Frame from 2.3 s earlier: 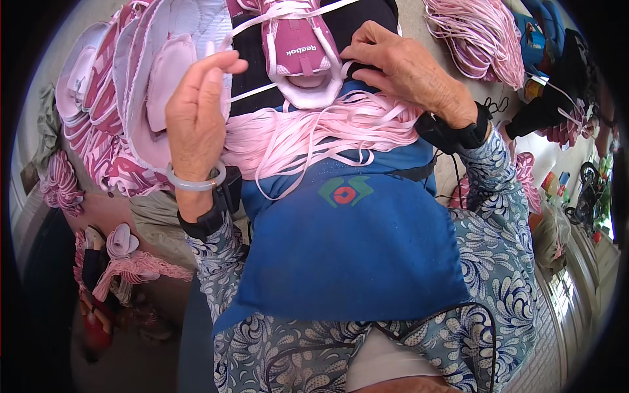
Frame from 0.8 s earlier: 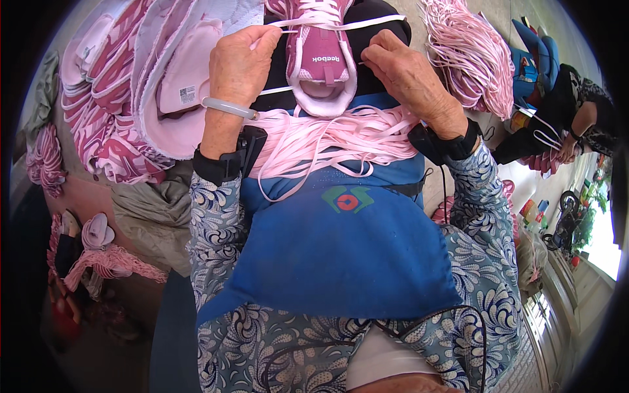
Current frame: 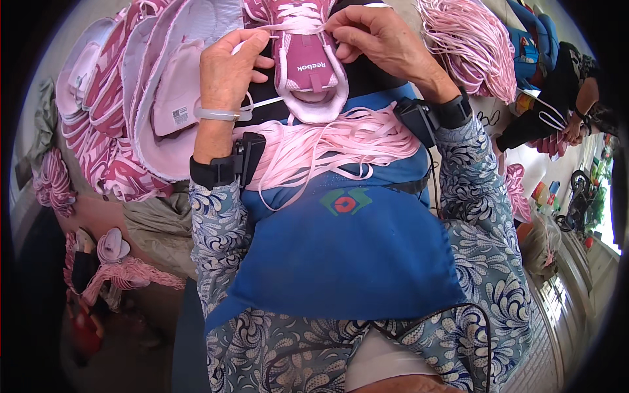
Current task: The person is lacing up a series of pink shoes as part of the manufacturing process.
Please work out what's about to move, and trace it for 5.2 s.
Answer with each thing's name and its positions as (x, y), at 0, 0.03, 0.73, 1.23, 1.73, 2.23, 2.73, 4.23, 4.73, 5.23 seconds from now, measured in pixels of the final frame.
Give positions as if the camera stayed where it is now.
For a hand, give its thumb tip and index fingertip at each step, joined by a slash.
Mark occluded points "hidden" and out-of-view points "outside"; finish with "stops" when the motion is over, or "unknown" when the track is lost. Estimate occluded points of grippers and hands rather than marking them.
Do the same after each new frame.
pale pink shoelace: (299, 25) (301, 25) (289, 28) (299, 29) (311, 28) (304, 27) (292, 28) (298, 19) (296, 18) (286, 15)
left hand: (266, 32)/(268, 33) (265, 32)/(267, 33) (252, 37)/(253, 37) (268, 35)/(268, 35) (279, 36)/(279, 35) (272, 37)/(268, 36) (255, 40)/(249, 39) (264, 36)/(276, 23) (288, 29)/(288, 24) (269, 52)/(256, 48)
right hand: (340, 29)/(337, 29) (342, 33)/(337, 33) (351, 53)/(354, 51) (358, 44)/(351, 37) (356, 38)/(351, 32) (352, 31)/(352, 31) (332, 31)/(341, 33) (336, 49)/(344, 37) (333, 49)/(331, 32) (309, 40)/(318, 32)

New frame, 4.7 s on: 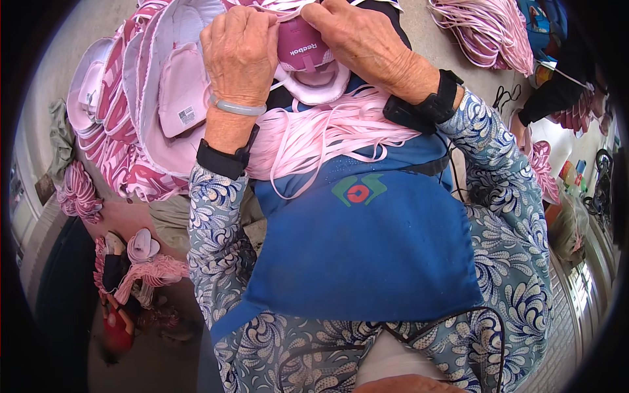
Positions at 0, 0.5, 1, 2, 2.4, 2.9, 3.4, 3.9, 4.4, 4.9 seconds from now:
pink Reebok shoe: (301, 41) (302, 36) (264, 29) (264, 29) (264, 29) (264, 29) (280, 28) (286, 31) (289, 35) (292, 42)
pale pink shoelace: (285, 9) (271, 8) (258, 35) (286, 21) (282, 27) (284, 25) (277, 25) (275, 29) (276, 31) (277, 36)
left hand: (280, 21)/(278, 16) (259, 46)/(245, 44) (365, 126)/(355, 108) (340, 94)/(353, 113) (284, 54)/(292, 71) (269, 71)/(314, 71) (286, 79)/(310, 85) (277, 84)/(302, 100) (279, 90)/(301, 105) (260, 135)/(284, 153)
right hand: (330, 33)/(324, 16) (302, 28)/(310, 18) (327, 25)/(335, 51) (314, 43)/(305, 58) (312, 63)/(310, 81) (323, 131)/(323, 126) (309, 18)/(309, 10) (298, 8)/(303, 3) (284, 16)/(301, 29) outside/(328, 6)

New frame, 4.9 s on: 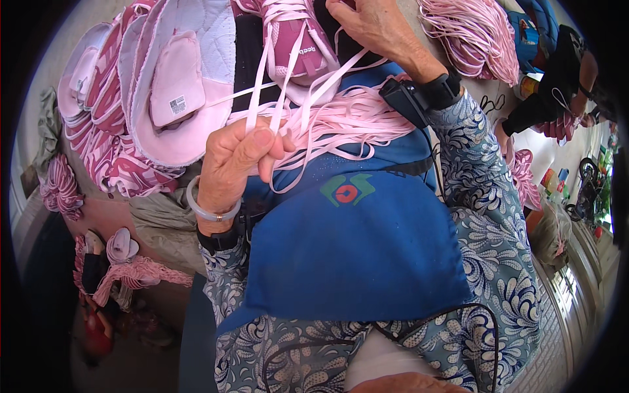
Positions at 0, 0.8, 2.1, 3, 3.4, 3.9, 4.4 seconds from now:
pink Reebok shoe: (297, 41) (284, 44) (284, 41) (289, 13) stops
pale pink shoelace: (286, 33) (285, 39) (290, 22) (290, 16) (292, 14) (304, 14) (298, 21)
left hand: (263, 128)/(283, 149) (277, 19)/(273, 8) (259, 25)/(259, 32) (284, 61)/(293, 58) (314, 86)/(331, 103) (333, 109)/(341, 132) (280, 53)/(293, 69)
right hand: (335, 4)/(336, 10) (303, 54)/(296, 70) (327, 58)/(318, 82) (280, 138)/(294, 126) (331, 67)/(329, 62) (329, 28)/(298, 44) (332, 48)/(321, 71)

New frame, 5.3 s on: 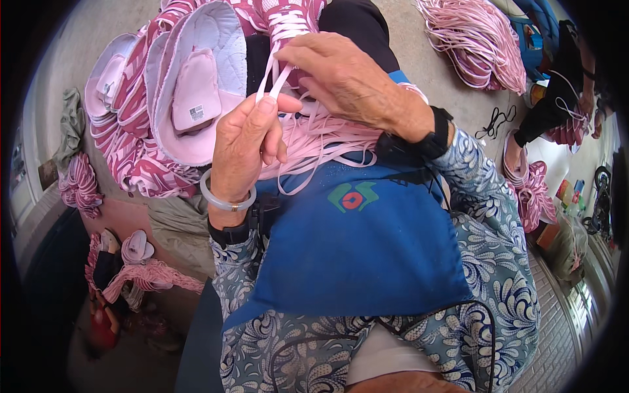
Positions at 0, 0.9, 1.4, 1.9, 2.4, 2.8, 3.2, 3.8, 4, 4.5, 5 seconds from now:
pink Reebok shoe: (291, 37) (290, 54) (288, 51) (293, 53) (288, 53) (286, 51) (285, 54) (296, 58) (301, 58) (306, 55) (301, 56)
pale pink shoelace: (280, 54) (285, 34) (289, 32) (294, 37) (292, 42) (293, 38) (293, 42) (295, 40) (296, 39) (299, 39) (292, 39)
left hand: (259, 100)/(289, 104) (65, 318)/(63, 312) (249, 64)/(255, 57) (279, 58)/(276, 54) (272, 69)/(274, 62) (275, 66)/(278, 58) (272, 63)/(273, 58) (279, 56)/(276, 53) (284, 52)/(282, 48) (293, 51)/(291, 46) (272, 46)/(265, 39)

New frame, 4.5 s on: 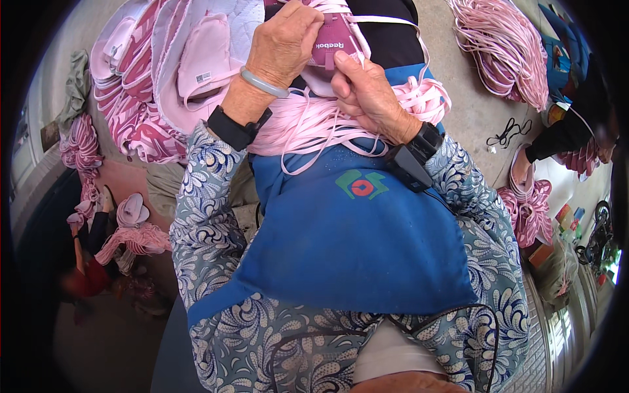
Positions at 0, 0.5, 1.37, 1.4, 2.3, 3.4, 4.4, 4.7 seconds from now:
pink Reebok shoe: (330, 33) (325, 34) (338, 22) (338, 22) (328, 21) (336, 28) (338, 28) (343, 26)
pale pink shoelace: (331, 11) (324, 10) (320, 15) (319, 14) (333, 21) (313, 20) (310, 14) (334, 18)
left hand: (323, 22)/(322, 16) (301, 13)/(295, 6) (323, 55)/(343, 55) (323, 55)/(344, 56) (508, 220)/(497, 222) (304, 31)/(308, 18) (311, 26)/(311, 21) (313, 30)/(312, 24)
right hand: (341, 55)/(341, 76) (338, 62)/(349, 92) (347, 28)/(344, 19) (348, 27)/(347, 18) (372, 25)/(359, 41) (575, 308)/(567, 326) unknown

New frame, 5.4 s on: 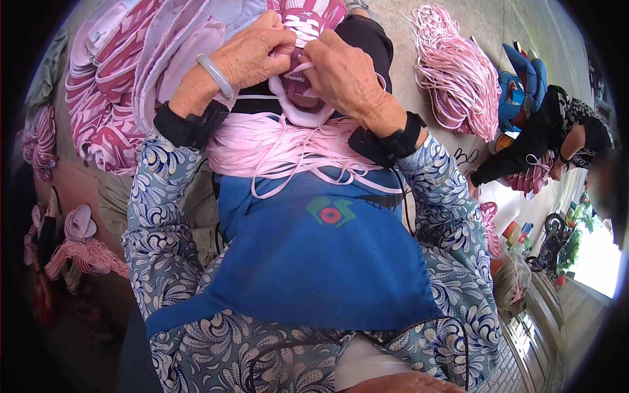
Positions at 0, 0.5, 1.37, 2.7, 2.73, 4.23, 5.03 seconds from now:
pale pink shoelace: (304, 35) (304, 43) (314, 47) (314, 43) (314, 44) (310, 37) (308, 37)
left hand: (285, 55)/(281, 49) (283, 48)/(272, 49) (298, 41)/(283, 43) (307, 92)/(314, 95) (306, 90)/(315, 93) (303, 81)/(316, 78) (300, 78)/(317, 69)
right hand: (310, 63)/(312, 53) (313, 46)/(324, 59) (319, 63)/(320, 77) (340, 52)/(339, 56) (335, 54)/(334, 57) (328, 54)/(333, 47) (325, 53)/(328, 44)

